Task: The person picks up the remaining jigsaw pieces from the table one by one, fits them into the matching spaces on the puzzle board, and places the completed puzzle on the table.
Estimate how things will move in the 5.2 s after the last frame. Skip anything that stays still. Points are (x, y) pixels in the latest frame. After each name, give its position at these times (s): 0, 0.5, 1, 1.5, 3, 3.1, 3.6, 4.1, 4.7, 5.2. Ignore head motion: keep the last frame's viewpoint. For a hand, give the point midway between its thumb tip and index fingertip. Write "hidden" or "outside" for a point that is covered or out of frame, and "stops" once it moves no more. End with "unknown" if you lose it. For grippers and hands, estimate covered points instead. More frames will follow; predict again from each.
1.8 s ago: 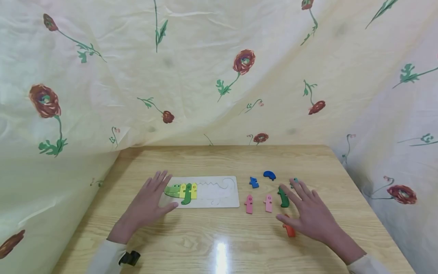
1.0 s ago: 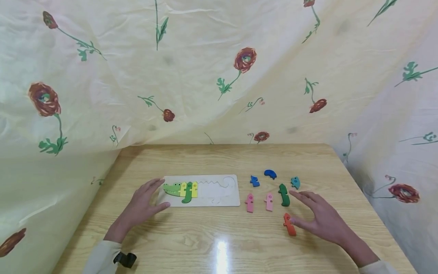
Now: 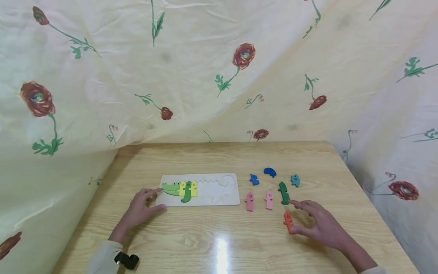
orange puzzle piece: (289, 222) (289, 222) (289, 222) (289, 222) (291, 216) (290, 214) (281, 201) (267, 191) (247, 181) (232, 178)
right hand: (297, 214) (296, 217) (296, 221) (295, 222) (295, 216) (295, 214) (287, 202) (273, 193) (253, 183) (238, 179)

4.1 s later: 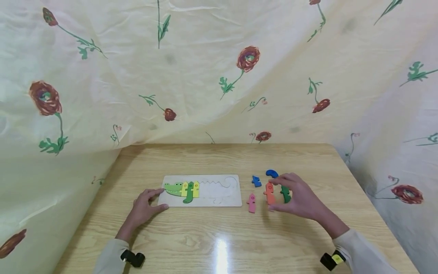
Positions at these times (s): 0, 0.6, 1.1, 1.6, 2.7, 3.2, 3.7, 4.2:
orange puzzle piece: (270, 193) (250, 183) (235, 179) (221, 179) (206, 186) (203, 188) stops
right hand: (276, 195) (256, 185) (241, 181) (227, 180) (211, 187) (207, 189) stops

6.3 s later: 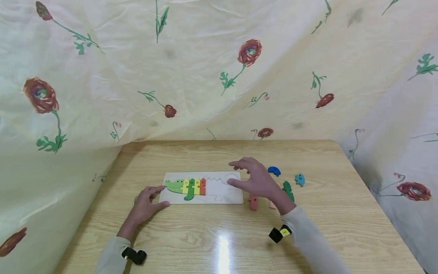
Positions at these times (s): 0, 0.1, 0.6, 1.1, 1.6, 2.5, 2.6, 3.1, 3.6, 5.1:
light pink puzzle piece: (272, 205) (272, 205) (272, 205) (272, 205) (272, 205) (272, 205) (272, 205) (273, 200) (274, 199) (244, 180)
right hand: (236, 174) (241, 174) (265, 179) (278, 187) (281, 195) (280, 200) (280, 200) (280, 201) (281, 199) (252, 180)

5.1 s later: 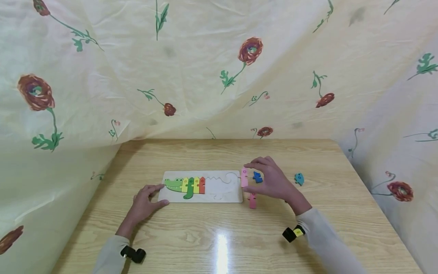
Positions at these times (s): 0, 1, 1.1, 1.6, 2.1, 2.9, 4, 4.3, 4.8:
light pink puzzle piece: (244, 178) (219, 176) (217, 177) (212, 180) (209, 182) (208, 184) (206, 187) stops
right hand: (251, 178) (225, 176) (223, 177) (218, 181) (216, 183) (214, 185) (212, 188) (213, 188) (222, 179)

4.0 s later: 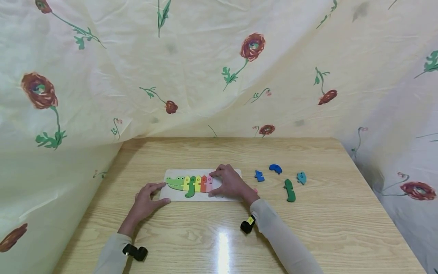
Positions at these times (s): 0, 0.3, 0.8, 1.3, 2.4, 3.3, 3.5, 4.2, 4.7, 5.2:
right hand: (215, 185) (216, 185) (225, 176) (245, 174) (263, 192) (262, 198) (262, 199) (262, 199) (262, 199) (261, 195)

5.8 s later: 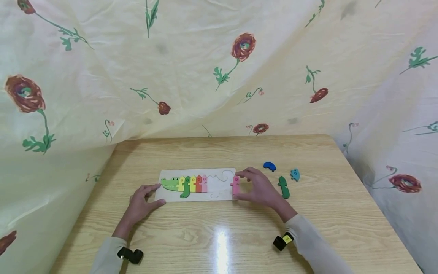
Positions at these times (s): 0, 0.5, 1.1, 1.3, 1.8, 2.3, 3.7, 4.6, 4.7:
darker pink puzzle piece: (235, 186) (224, 181) (214, 179) (213, 180) (211, 181) stops
right hand: (241, 186) (229, 182) (220, 180) (218, 181) (216, 182) (215, 183) (216, 185) (225, 179) (228, 178)

